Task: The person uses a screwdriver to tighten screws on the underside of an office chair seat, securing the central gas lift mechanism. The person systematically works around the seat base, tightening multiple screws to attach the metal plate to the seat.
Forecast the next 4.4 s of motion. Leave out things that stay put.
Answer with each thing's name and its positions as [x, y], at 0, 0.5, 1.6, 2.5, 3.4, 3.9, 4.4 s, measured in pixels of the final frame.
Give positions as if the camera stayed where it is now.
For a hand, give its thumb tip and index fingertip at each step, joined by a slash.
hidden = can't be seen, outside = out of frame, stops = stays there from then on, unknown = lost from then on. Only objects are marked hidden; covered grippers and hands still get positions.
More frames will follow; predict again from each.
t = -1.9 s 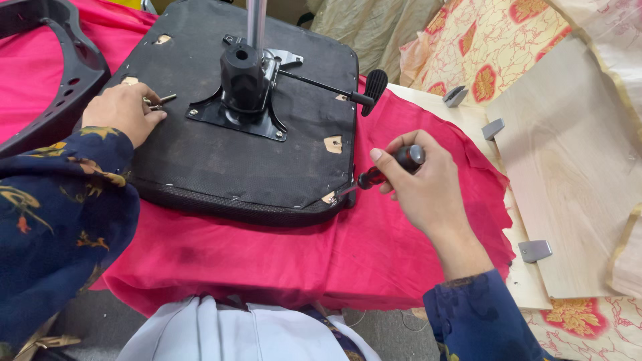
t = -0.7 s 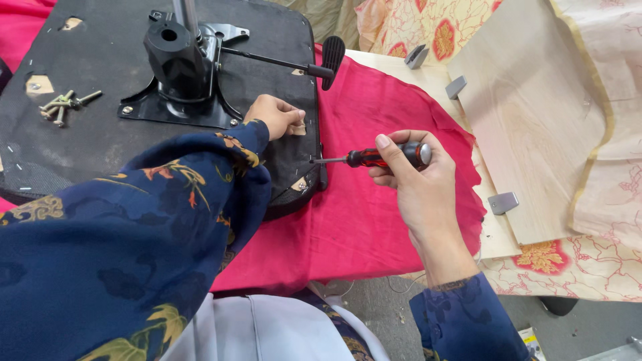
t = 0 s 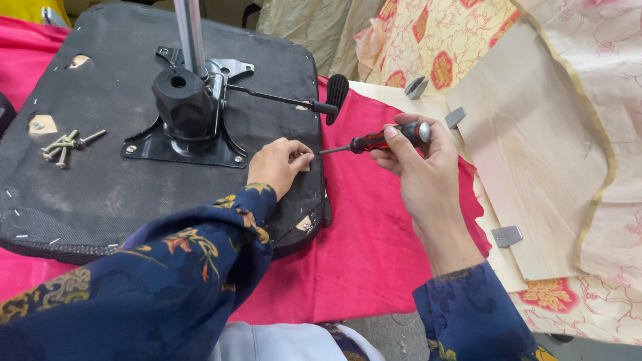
red and black screwdriver: [376, 141] [352, 129] [338, 109] [338, 107] [338, 106] [336, 103] [341, 101]
right hand: [392, 128]/[398, 120] [360, 113]/[363, 106] [338, 93]/[343, 83] [348, 72]/[334, 50] [359, 72]/[340, 49] [350, 71]/[335, 44] [357, 68]/[344, 42]

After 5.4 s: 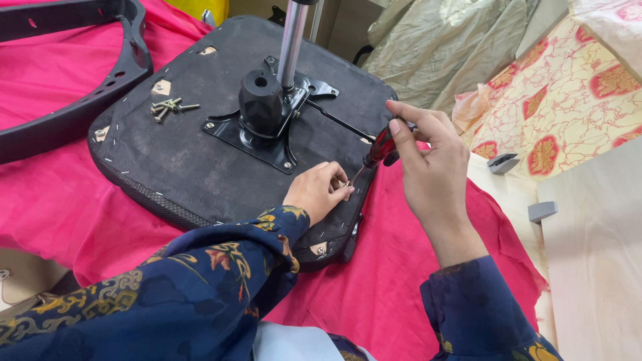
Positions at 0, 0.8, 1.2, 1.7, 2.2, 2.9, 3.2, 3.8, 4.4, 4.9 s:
right hand: [397, 128]/[395, 108] [397, 123]/[396, 101] [397, 118]/[395, 103] [405, 119]/[403, 101] [397, 116]/[412, 115] [397, 121]/[411, 122] [421, 118]/[404, 105] [396, 115]/[404, 116] [392, 115]/[410, 114] [411, 115]/[404, 101]

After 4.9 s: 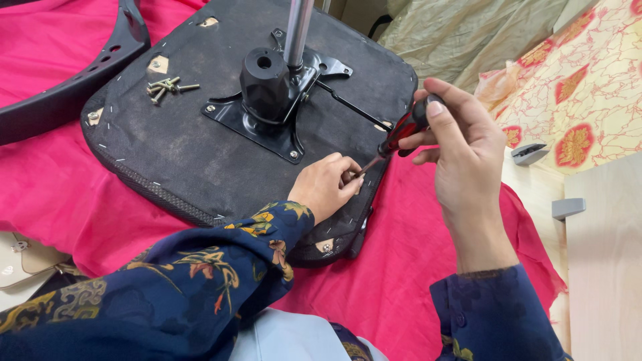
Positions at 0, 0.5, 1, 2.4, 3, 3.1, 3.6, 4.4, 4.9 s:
red and black screwdriver: [399, 135] [402, 145] [407, 152] [405, 151] [399, 150] [398, 144] [399, 142] [393, 139] [399, 142]
right hand: [438, 107]/[431, 89] [431, 107]/[424, 95] [424, 115]/[449, 115] [423, 120]/[439, 113] [418, 112]/[434, 101] [423, 119]/[419, 100] [425, 127]/[418, 102] [417, 121]/[418, 93] [423, 121]/[423, 95]

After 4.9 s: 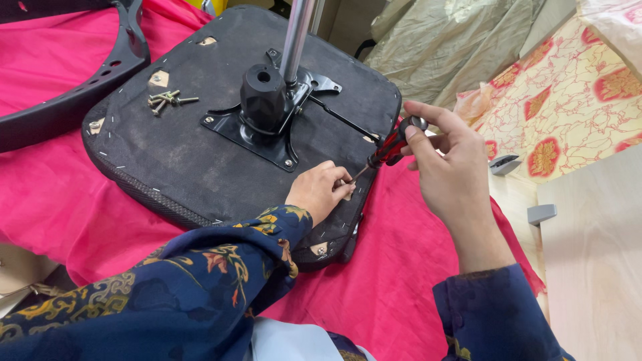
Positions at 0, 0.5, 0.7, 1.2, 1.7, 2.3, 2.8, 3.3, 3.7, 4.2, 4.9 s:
right hand: [408, 130]/[408, 108] [410, 127]/[408, 111] [409, 122]/[412, 112] [409, 131]/[412, 112] [413, 135]/[413, 113] [397, 131]/[405, 116] [400, 129]/[408, 113] [411, 133]/[410, 112] [404, 125]/[427, 124] [401, 128]/[421, 132] [400, 144]/[405, 123]

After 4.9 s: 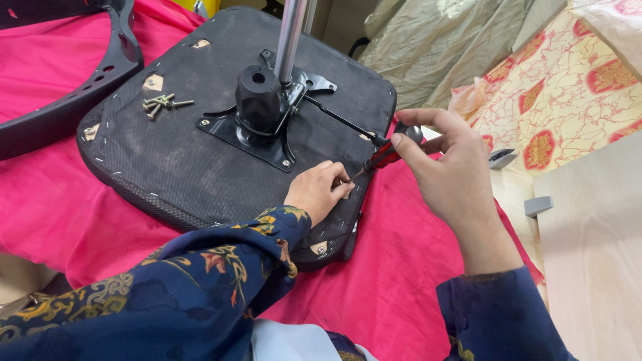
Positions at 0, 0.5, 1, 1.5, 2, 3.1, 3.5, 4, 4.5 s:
right hand: [397, 138]/[401, 117] [397, 136]/[408, 117] [394, 134]/[421, 135] [394, 142]/[408, 126] [407, 144]/[406, 126] [397, 142]/[420, 149] [404, 139]/[404, 138] [386, 141]/[413, 135] [398, 135]/[398, 126]

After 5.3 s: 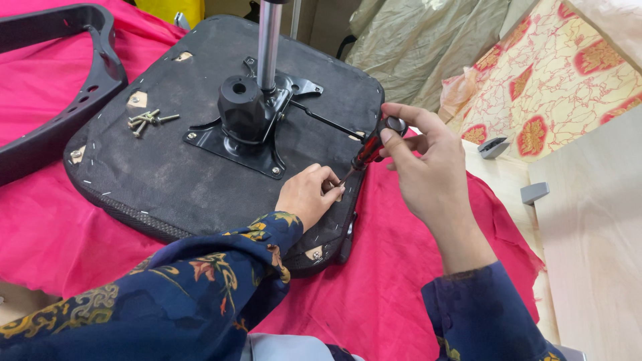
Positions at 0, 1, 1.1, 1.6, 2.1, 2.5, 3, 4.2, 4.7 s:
red and black screwdriver: [371, 147] [366, 152] [365, 152] [364, 154] [370, 153] [383, 173] [399, 181] [322, 204] [326, 200]
metal screw: [167, 118] [167, 118] [167, 118] [167, 118] [167, 118] [167, 118] [167, 118] [160, 107] [270, 184]
left hand: [344, 189]/[334, 187] [345, 188]/[333, 187] [345, 188]/[333, 187] [343, 189]/[334, 188] [343, 190]/[332, 191] [339, 194]/[332, 178] [315, 189]/[298, 158] [161, 115]/[151, 110] [278, 184]/[276, 176]
right hand: [384, 134]/[386, 110] [371, 137]/[379, 113] [373, 140]/[371, 114] [366, 136]/[390, 130] [378, 139]/[382, 118] [379, 152]/[407, 158] [424, 195]/[404, 178] [309, 227]/[310, 210] [313, 222]/[313, 204]

